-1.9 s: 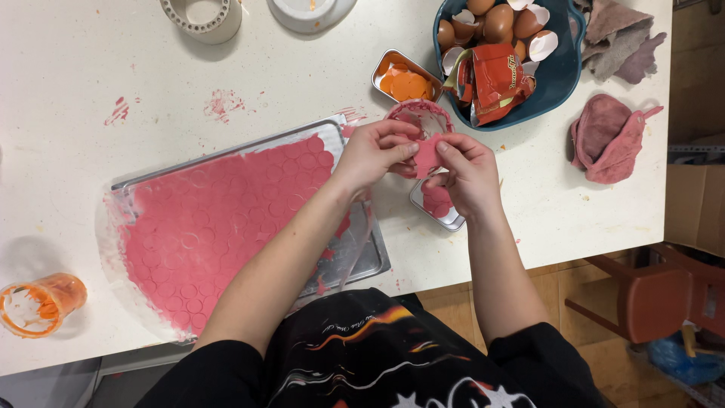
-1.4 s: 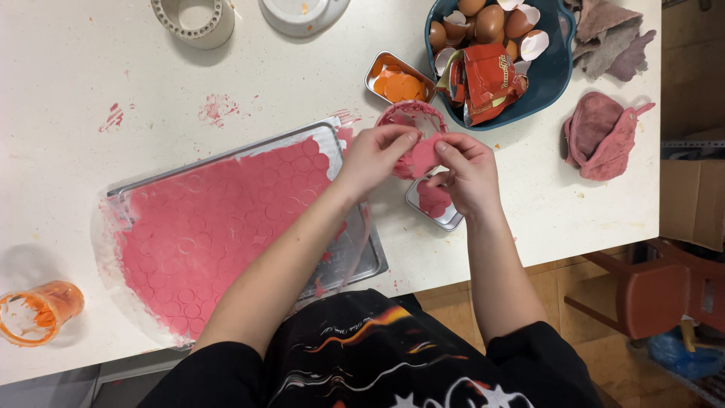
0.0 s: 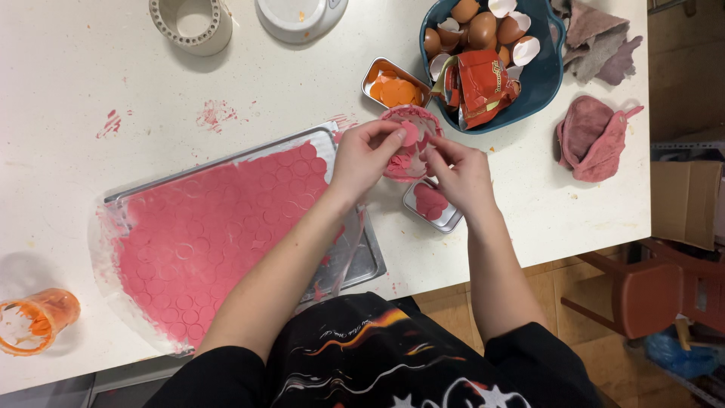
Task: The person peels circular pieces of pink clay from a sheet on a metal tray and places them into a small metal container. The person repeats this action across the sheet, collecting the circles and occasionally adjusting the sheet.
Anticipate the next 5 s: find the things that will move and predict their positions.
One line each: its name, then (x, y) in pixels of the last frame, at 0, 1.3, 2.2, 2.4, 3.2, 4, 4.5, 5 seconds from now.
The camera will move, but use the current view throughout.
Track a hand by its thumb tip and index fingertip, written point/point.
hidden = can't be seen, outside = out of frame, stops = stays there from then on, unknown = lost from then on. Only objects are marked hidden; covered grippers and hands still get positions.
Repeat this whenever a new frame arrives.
pink clay sheet on clear plastic film: (220, 239) (220, 239) (206, 244) (207, 246) (203, 234) (208, 234) (213, 231) (207, 236)
pink clay circle: (409, 134) (463, 185) (424, 187) stops
left hand: (401, 134)/(406, 132) (401, 150)/(415, 133) (347, 269)/(352, 252) (357, 289)/(357, 268) (312, 166)/(306, 151) (309, 163)/(310, 154) (252, 172)/(250, 160) (244, 178)/(255, 152)
right hand: (431, 152)/(429, 141) (472, 184)/(469, 181) (363, 215)/(366, 208) (341, 195)/(356, 180) (324, 172)/(319, 163) (314, 169)/(319, 155) (311, 155)/(311, 158) (302, 154)/(293, 151)

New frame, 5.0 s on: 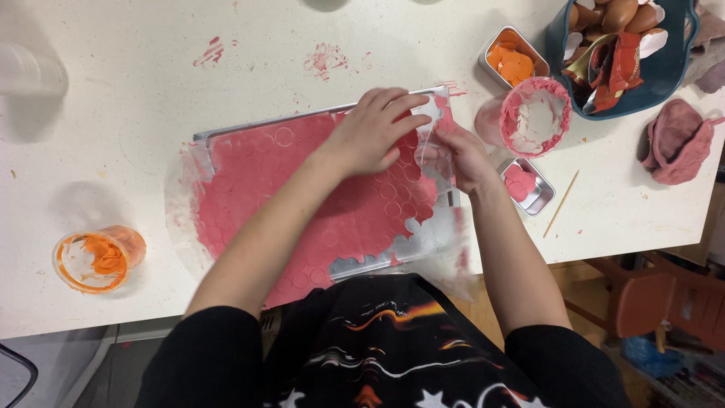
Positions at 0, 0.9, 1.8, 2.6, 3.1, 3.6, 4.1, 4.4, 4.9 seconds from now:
pink clay circle: hidden hidden hidden (421, 151) (444, 190) (483, 211) (517, 231) (519, 221) (530, 185)
pink clay circle: hidden hidden hidden hidden (441, 199) (485, 225) (525, 243) (529, 237) (512, 199)
left hand: (394, 146)/(424, 120) (395, 113)/(388, 118) (401, 127)/(401, 131) (417, 155)/(422, 153) (451, 210)/(444, 200) (490, 232)/(489, 229) (540, 240)/(535, 234) (546, 235)/(538, 228) (518, 196)/(512, 192)
right hand: (441, 130)/(428, 125) (437, 128)/(424, 123) (441, 129)/(428, 124) (459, 159)/(473, 139) (466, 204)/(460, 202) (512, 230)/(505, 226) (546, 254)/(548, 243) (556, 240)/(557, 233) (569, 200)/(570, 191)

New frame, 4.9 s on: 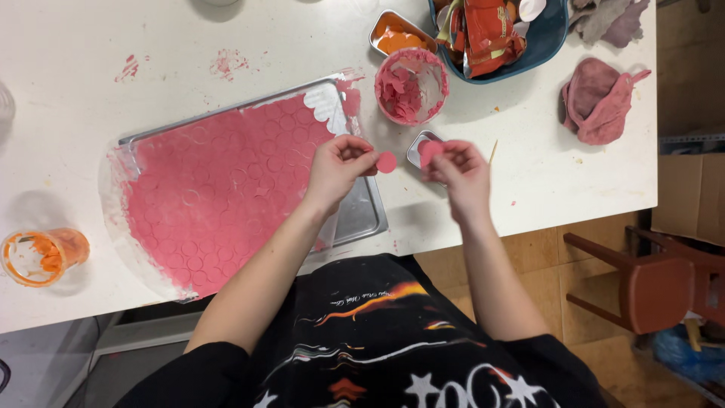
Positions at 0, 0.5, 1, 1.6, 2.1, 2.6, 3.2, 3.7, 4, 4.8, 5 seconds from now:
pink clay sheet on clear plastic film: (227, 193) (227, 193) (227, 193) (227, 193) (227, 193) (227, 193) (227, 193) (230, 191) (233, 186) (249, 176) (249, 186)
pink clay circle: (386, 162) (398, 168) (419, 188) (421, 207) (440, 194) (454, 171) (423, 155) stops
left hand: (375, 155)/(372, 152) (386, 160)/(383, 157) (406, 174)/(409, 174) (416, 192)/(417, 201) (411, 166)/(412, 169) (410, 83)/(408, 84) (285, 148)/(283, 139) (332, 192)/(344, 193) (350, 159)/(364, 163) (326, 195)/(328, 181) (310, 240)/(312, 230)
right hand: (439, 156)/(442, 147) (433, 178)/(435, 171) (429, 182)/(430, 177) (428, 198)/(434, 181) (449, 187)/(449, 177) (453, 167)/(457, 165) (393, 187)/(394, 172) (368, 166)/(365, 166) (374, 206)/(375, 192) (367, 223)/(389, 203) (366, 233)/(374, 222)

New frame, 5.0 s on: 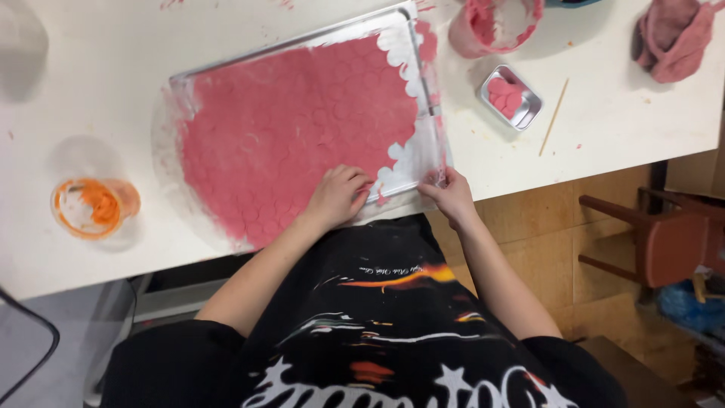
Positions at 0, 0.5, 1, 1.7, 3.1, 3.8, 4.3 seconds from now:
left hand: (367, 192)/(369, 181) (357, 184)/(359, 172) (351, 174)/(352, 161) (391, 143)/(363, 93) (375, 151)/(364, 122) (469, 201)/(478, 179) (357, 100)/(355, 92)
right hand: (420, 187)/(427, 176) (422, 152)/(457, 111) (418, 143)/(412, 135) (409, 136)/(394, 122) (429, 34)/(424, 15) (414, 28)/(425, 20) (407, 18)/(410, 39)

